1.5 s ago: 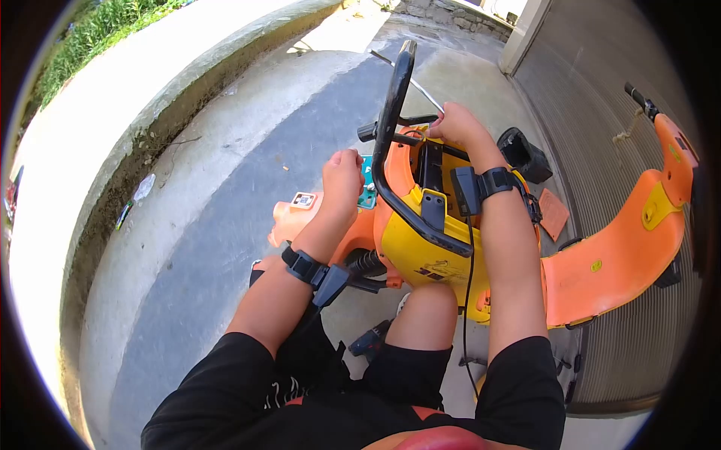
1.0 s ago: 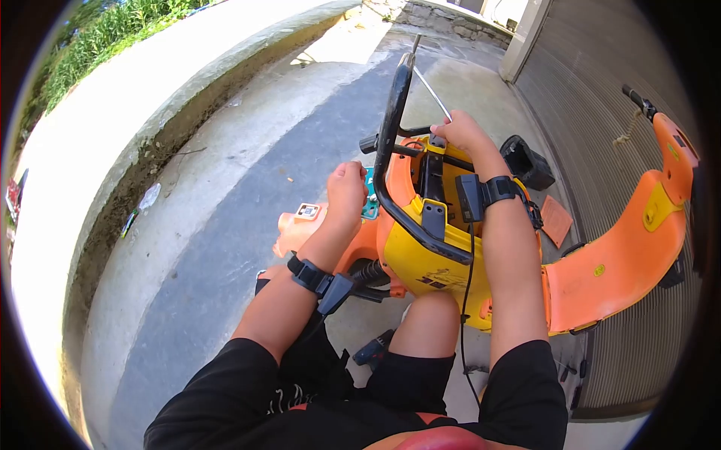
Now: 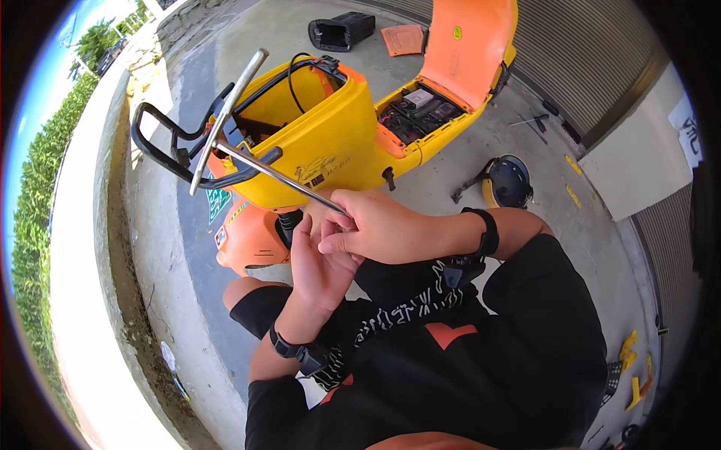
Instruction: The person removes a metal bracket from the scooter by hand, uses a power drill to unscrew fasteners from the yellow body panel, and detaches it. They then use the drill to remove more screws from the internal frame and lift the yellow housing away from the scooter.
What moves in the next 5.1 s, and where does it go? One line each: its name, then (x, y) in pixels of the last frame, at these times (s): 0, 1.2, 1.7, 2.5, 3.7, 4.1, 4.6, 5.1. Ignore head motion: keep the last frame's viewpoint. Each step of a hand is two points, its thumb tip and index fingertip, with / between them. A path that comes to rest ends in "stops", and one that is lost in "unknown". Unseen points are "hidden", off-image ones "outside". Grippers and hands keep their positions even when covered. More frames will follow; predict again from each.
silver T-handle socket wrench: (299, 188) (603, 223) (583, 147) (329, 98) (316, 110) (315, 117) (319, 114) (324, 111)
black tubular metal rack bracket: (180, 157) (180, 157) (180, 157) (191, 163) (156, 179) (170, 217) (195, 224) (197, 226)
left hand: (309, 215)/(344, 217) (512, 165)/(511, 175) (408, 139)/(416, 143) (194, 181)/(168, 186) (164, 182)/(149, 183) (183, 231)/(165, 229) (200, 235)/(203, 231) (212, 239)/(216, 238)
right hand: (326, 249)/(354, 225) (596, 223)/(592, 236) (576, 151)/(571, 174) (320, 94)/(330, 120) (304, 106)/(316, 126) (302, 105)/(318, 126) unknown

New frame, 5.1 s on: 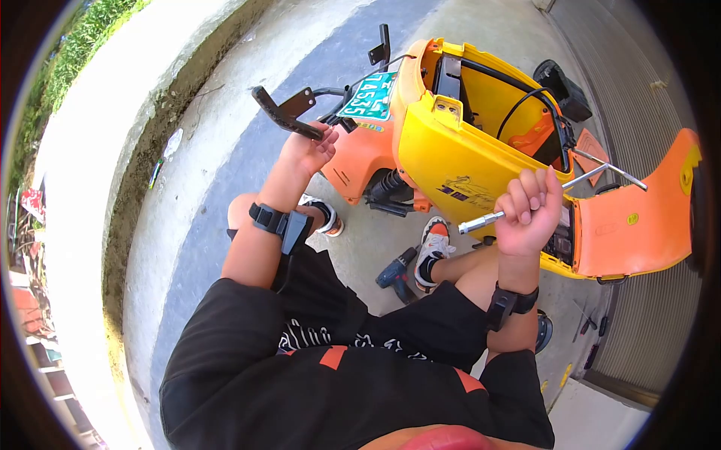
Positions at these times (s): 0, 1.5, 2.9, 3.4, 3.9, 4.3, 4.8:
left hand: (322, 125)/(326, 127) (334, 131)/(330, 129) (282, 86)/(288, 94) (277, 75)/(275, 84) (285, 73)/(277, 81) (296, 76)/(278, 77) (305, 69)/(284, 69)

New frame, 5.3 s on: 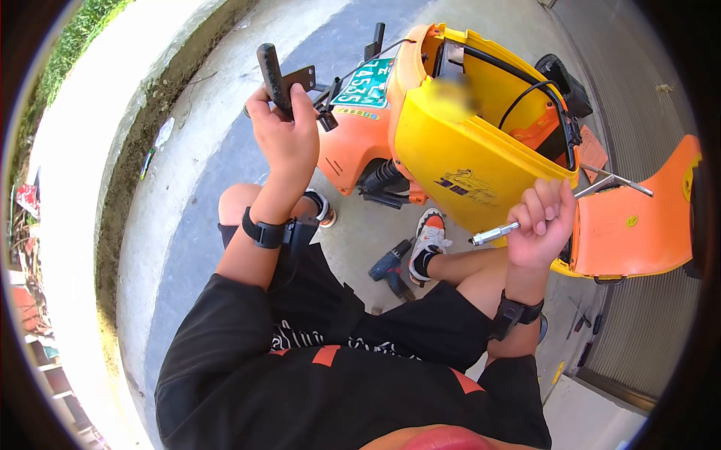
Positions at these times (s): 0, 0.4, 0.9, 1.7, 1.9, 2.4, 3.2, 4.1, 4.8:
silver T-handle socket wrench: (561, 202) (557, 199) (555, 200) (551, 202) (553, 204) (556, 202) (534, 153) (534, 140) (599, 310)
left hand: (301, 86)/(279, 90) (317, 90)/(314, 82) (279, 98)/(282, 92) (267, 97)/(270, 95) (263, 100)/(268, 96) (312, 98)/(313, 91) (446, 101)/(447, 86) (418, 90)/(418, 61) (438, 89)/(446, 78)

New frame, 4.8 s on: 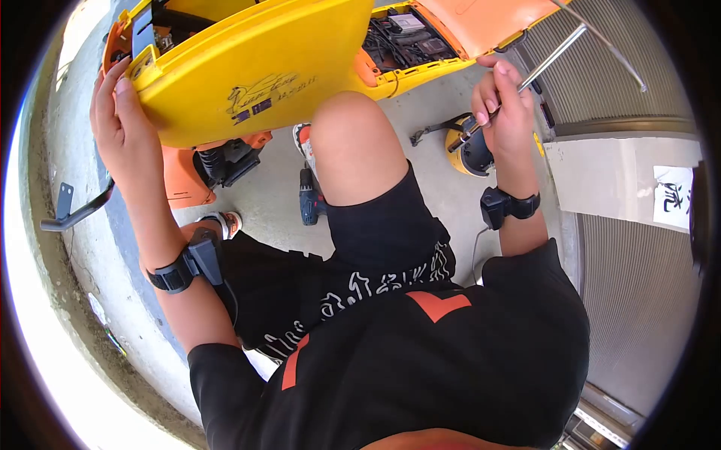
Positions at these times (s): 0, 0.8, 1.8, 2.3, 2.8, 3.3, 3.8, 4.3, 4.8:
silver T-handle socket wrench: (530, 79) (445, 179) (442, 177) (447, 197) (447, 197) (447, 197) hidden hidden hidden
blue cordless power drill: (310, 200) (310, 200) hidden hidden (283, 204) (271, 190) (253, 165) (277, 162) (281, 149)
left hand: (122, 82)/(128, 60) (131, 140)/(114, 116) (305, 220)/(302, 224) (329, 213)/(327, 217) (312, 192)/(313, 198) (281, 250)/(270, 216) (268, 260)/(302, 220) (281, 190)/(303, 194) (279, 184)/(295, 186)
right hand: (503, 64)/(477, 59) (420, 190)/(422, 196) (417, 208)/(416, 209) (423, 242)/(423, 246) (440, 202)/(439, 207) (497, 178)/(483, 171) (316, 227)/(287, 225) (302, 166)/(280, 178) (297, 162)/(274, 176)

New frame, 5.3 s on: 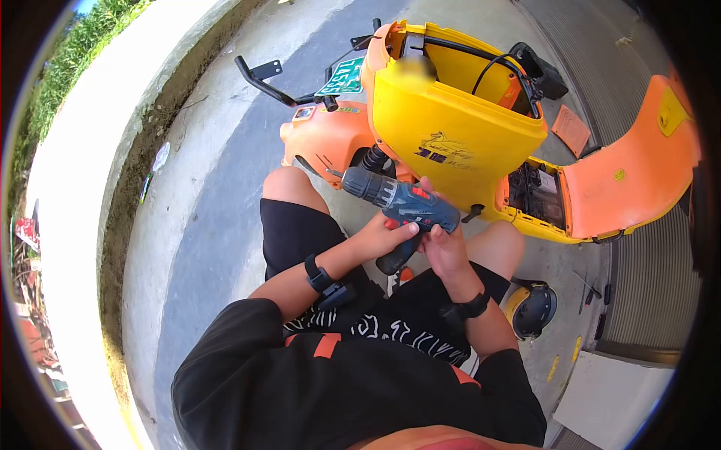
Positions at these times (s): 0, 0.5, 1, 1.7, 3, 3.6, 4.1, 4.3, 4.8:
blue cordless power drill: (411, 210) (566, 243) (562, 130) (463, 12) outside outside outside stops
left hand: (418, 224)/(427, 208) (555, 260)/(545, 188) (372, 46)/(372, 41) (377, 63)/(392, 51) (388, 68)/(392, 45) (391, 62)/(398, 54) (382, 58)/(396, 57) stops
right hand: (442, 222)/(432, 189) (540, 292)/(531, 164) (563, 157)/(540, 121) (457, 16)/(450, 35) (421, 9)/(433, 31) outside/(425, 17) outside outside outside

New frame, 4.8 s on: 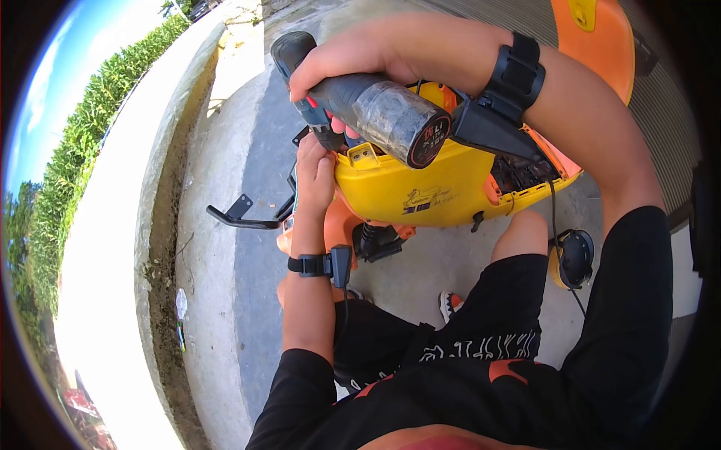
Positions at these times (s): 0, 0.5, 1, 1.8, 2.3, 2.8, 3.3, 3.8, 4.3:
blue cordless power drill: (318, 90) (316, 85) (406, 81) (450, 79) stops
left hand: (327, 156)/(337, 146) (335, 155)/(337, 149) (332, 151)/(335, 151) (339, 151)/(329, 145) (339, 153)/(322, 152) (345, 152)/(327, 151) (345, 151)/(329, 152) (345, 151)/(329, 154) (341, 156)/(329, 159)
right hand: (298, 103)/(315, 105) (298, 94)/(326, 111) (403, 95)/(396, 106) (447, 82)/(431, 75) stops

